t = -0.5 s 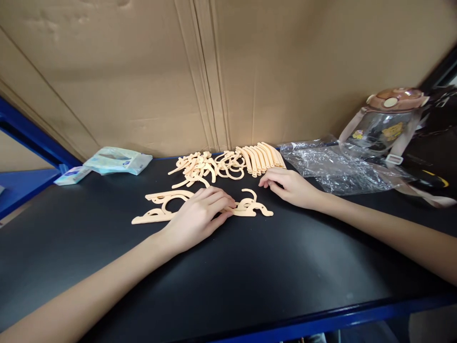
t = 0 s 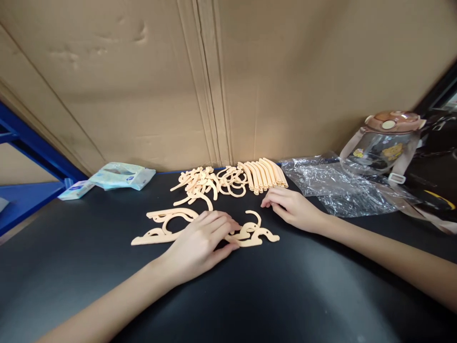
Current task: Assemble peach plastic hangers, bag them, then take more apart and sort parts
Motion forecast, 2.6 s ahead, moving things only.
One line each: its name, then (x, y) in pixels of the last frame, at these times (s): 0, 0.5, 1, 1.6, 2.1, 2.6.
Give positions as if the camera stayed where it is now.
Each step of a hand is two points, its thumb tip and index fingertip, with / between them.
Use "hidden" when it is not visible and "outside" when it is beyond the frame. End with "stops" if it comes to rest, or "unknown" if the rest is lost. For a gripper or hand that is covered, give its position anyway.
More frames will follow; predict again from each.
peach notched hanger piece: (255, 238) (247, 222) stops
peach curved hanger arm: (278, 171) (278, 171) (278, 171) (277, 170) (270, 157) (244, 215)
left hand: (237, 241)/(241, 234) (231, 235)/(239, 232) (230, 237)/(236, 235) (232, 238)/(237, 235) (232, 237)/(236, 238) (235, 246)/(239, 243)
right hand: (273, 202)/(265, 210) (271, 202)/(263, 210) (279, 174)/(274, 178) (268, 168)/(272, 165) (274, 162)/(272, 158) (258, 217)/(260, 217)

